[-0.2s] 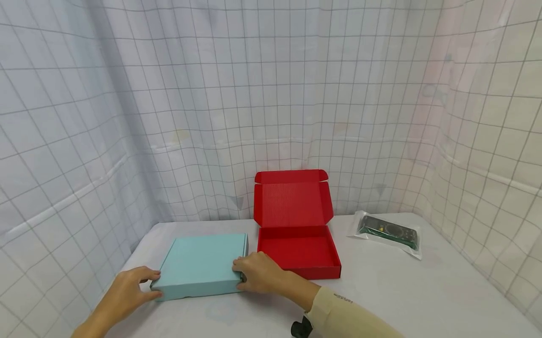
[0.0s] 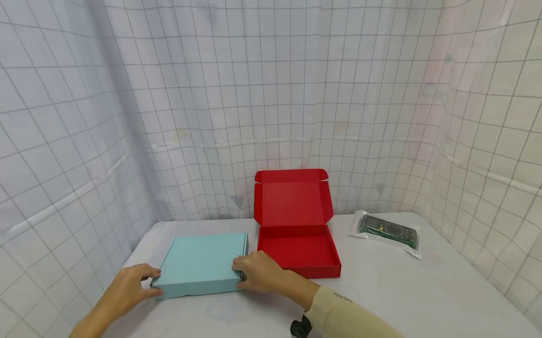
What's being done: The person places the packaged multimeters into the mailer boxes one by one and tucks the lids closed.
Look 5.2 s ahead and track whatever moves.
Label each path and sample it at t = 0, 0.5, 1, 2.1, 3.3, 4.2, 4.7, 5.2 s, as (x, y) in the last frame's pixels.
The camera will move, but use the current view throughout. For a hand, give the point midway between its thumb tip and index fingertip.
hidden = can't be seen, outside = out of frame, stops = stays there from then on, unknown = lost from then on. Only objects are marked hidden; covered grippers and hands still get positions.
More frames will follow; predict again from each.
light blue mailer box: (202, 266) (199, 258) (195, 253) stops
left hand: (154, 285) (154, 276) (150, 268) (157, 248) (184, 241) (213, 238) (229, 242) (244, 248)
right hand: (226, 279) (222, 272) (215, 264) (218, 247) (256, 232) (288, 225) (311, 222) (333, 216)

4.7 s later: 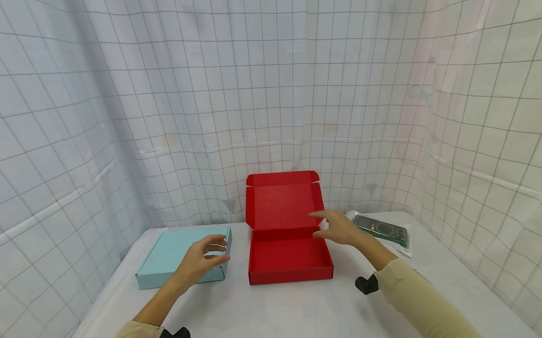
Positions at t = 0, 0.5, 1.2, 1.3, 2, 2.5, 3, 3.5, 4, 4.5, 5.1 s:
left hand: (220, 247) (236, 253) (244, 264) stops
right hand: (302, 224) (324, 217) (345, 212) (348, 213) (363, 215) (366, 223) (368, 229) (367, 231) (369, 231) (371, 226) (367, 222)

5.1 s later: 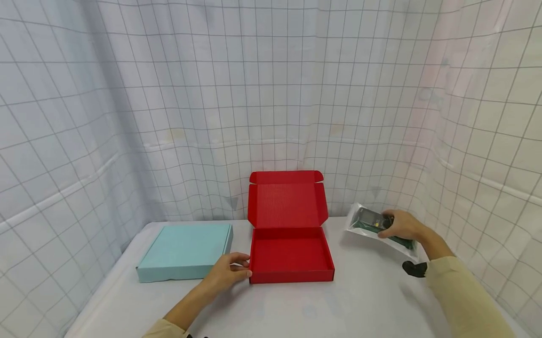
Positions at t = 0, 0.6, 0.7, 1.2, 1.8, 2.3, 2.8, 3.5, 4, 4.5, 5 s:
multimeter in plastic bag: (383, 230) (377, 228) (374, 227) (361, 225) (354, 225) (343, 228) (327, 233) (307, 240) (296, 245) (295, 250) (291, 250)
right hand: (370, 225) (363, 224) (361, 223) (348, 221) (341, 223) (329, 227) (312, 234) (293, 240) (282, 243) (281, 248) (276, 249)

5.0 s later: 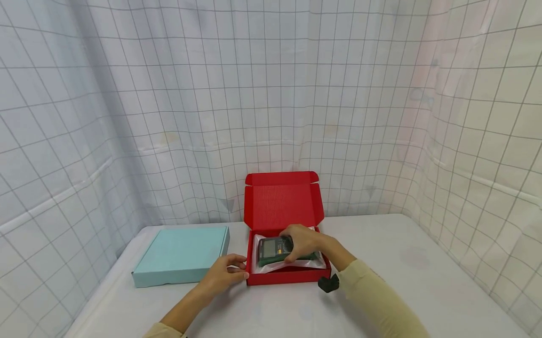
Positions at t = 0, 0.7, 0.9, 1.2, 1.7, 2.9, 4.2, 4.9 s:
left hand: (240, 267) (240, 267) (240, 267) (239, 266) (240, 258) (229, 206) (244, 211) (245, 219)
right hand: (273, 250) (275, 254) (275, 255) (277, 253) (281, 246) (304, 199) (305, 204) (306, 213)

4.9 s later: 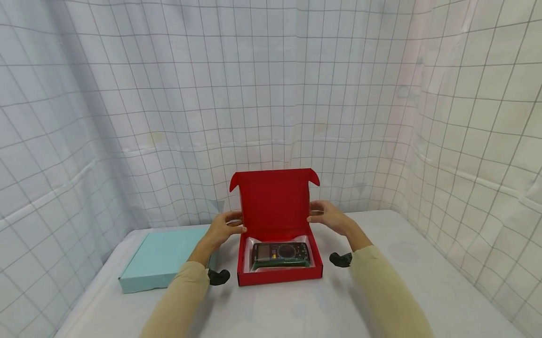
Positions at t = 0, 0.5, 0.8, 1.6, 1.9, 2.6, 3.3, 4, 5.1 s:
red mailer box: (277, 238) (277, 238) (277, 240) (278, 244) (278, 246) (278, 250) (279, 253) stops
left hand: (237, 220) (237, 222) (236, 224) (236, 231) (235, 232) (222, 221) (229, 233) (229, 239) (230, 247)
right hand: (297, 212) (298, 215) (297, 216) (299, 223) (301, 226) (309, 214) (306, 228) (307, 236) (309, 244)

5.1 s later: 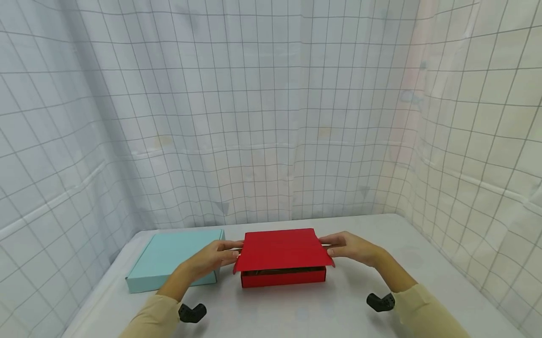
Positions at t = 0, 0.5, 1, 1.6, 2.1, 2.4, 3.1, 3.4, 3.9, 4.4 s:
left hand: (234, 248) (236, 252) (237, 258) (238, 262) (238, 263) (236, 262) (231, 280) stops
right hand: (313, 246) (311, 249) (307, 249) (305, 256) (305, 259) (304, 259) (290, 262) stops

